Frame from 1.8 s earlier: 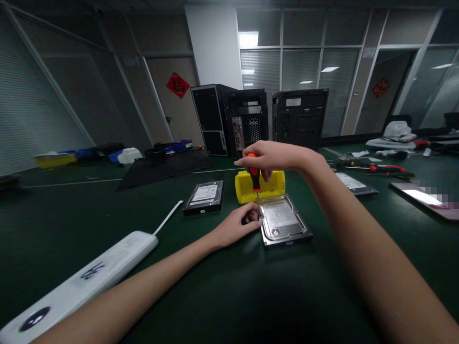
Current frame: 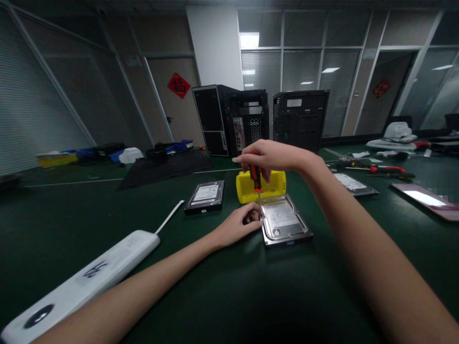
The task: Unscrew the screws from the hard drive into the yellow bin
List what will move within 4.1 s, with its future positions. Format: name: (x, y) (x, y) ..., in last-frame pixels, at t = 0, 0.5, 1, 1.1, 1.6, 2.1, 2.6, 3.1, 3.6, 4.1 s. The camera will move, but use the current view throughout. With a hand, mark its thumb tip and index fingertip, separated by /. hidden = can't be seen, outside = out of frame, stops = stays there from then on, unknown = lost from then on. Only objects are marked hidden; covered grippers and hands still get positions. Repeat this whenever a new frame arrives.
right hand: (235, 162)/(245, 173) (243, 164)/(249, 174) (233, 167)/(247, 176) (235, 168)/(248, 177) (242, 163)/(244, 175) (241, 172)/(245, 174) (244, 163)/(245, 175) (237, 168)/(244, 179) (239, 159)/(244, 177) (234, 168)/(235, 176)

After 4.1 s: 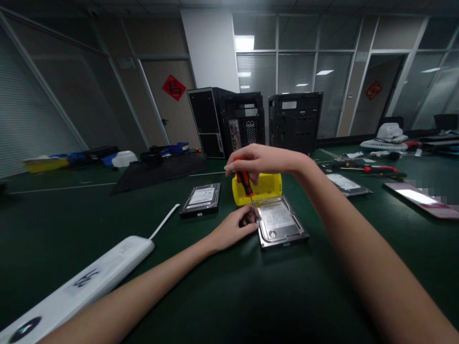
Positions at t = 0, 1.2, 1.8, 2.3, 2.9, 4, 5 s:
right hand: (229, 172)/(231, 179) (243, 165)/(244, 174) (237, 158)/(249, 175) (233, 169)/(230, 170) (246, 164)/(249, 168) (234, 168)/(233, 168) (241, 162)/(247, 162)

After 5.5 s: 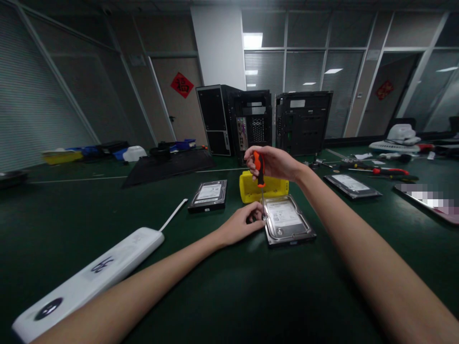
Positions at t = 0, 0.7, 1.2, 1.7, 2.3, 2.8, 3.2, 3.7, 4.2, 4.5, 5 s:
right hand: (256, 150)/(250, 159) (255, 147)/(247, 159) (253, 159)/(250, 162) (249, 154)/(246, 163) (254, 151)/(246, 163) (252, 159)/(242, 156) (251, 145)/(247, 162) (250, 160)/(250, 160) (250, 151)/(243, 159) (249, 159)/(248, 160) (246, 155)/(246, 162)

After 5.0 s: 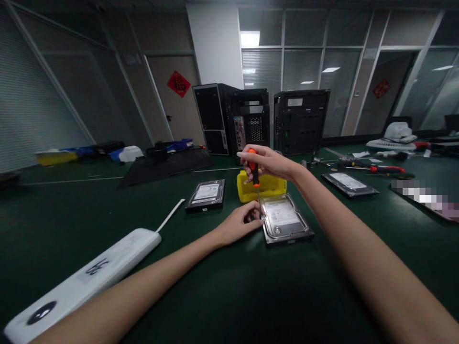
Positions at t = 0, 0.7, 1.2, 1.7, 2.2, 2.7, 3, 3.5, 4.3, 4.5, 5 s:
right hand: (243, 155)/(243, 161) (246, 160)/(246, 161) (247, 148)/(237, 162) (243, 161)/(245, 162) (246, 146)/(238, 162) (244, 161)/(243, 159) (242, 156)/(237, 161) (238, 163)/(241, 164) (237, 157)/(239, 164) (235, 162)/(240, 166) (243, 147)/(244, 163)

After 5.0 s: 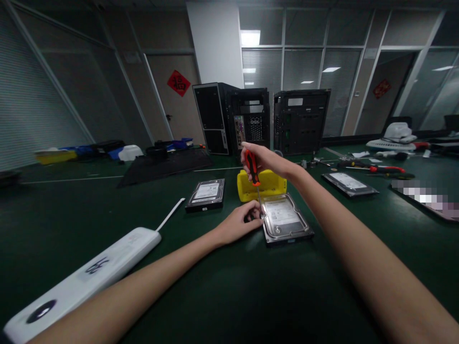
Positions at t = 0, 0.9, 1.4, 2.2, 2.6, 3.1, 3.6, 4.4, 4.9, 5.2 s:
red and black screwdriver: (255, 179) (255, 180) (253, 181) (253, 181) (252, 181) (252, 181) (252, 182) (251, 180) (257, 170) (278, 154)
left hand: (264, 220)/(265, 216) (264, 220)/(265, 217) (265, 220)/(265, 216) (265, 220)/(265, 216) (264, 220)/(266, 216) (265, 220)/(265, 216) (264, 220)/(265, 215) (264, 220)/(265, 215) (264, 221)/(266, 217) (257, 209)/(256, 194)
right hand: (244, 146)/(245, 162) (243, 149)/(241, 162) (240, 165)/(244, 162) (243, 152)/(235, 167) (238, 166)/(233, 161) (240, 145)/(236, 166) (238, 165)/(239, 163) (236, 166)/(239, 167) (247, 152)/(248, 153) (268, 121)/(272, 128)

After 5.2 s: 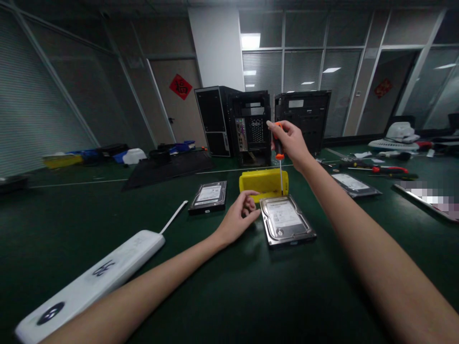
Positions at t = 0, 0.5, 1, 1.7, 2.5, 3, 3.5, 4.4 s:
red and black screwdriver: (280, 156) (313, 136) (312, 134) (298, 145) (294, 147) (290, 151) stops
left hand: (260, 211)/(259, 196) (252, 202)/(255, 206) (261, 192)/(263, 192) (263, 191)/(266, 189) (263, 197)/(265, 189) (260, 196)/(260, 187) (260, 198)/(263, 191) (260, 199)/(263, 195)
right hand: (269, 123)/(273, 131) (321, 94)/(312, 107) (312, 90)/(306, 102) (286, 108)/(286, 119) (279, 114)/(280, 124) (273, 117)/(277, 128) (273, 117)/(276, 128) (271, 119)/(273, 130)

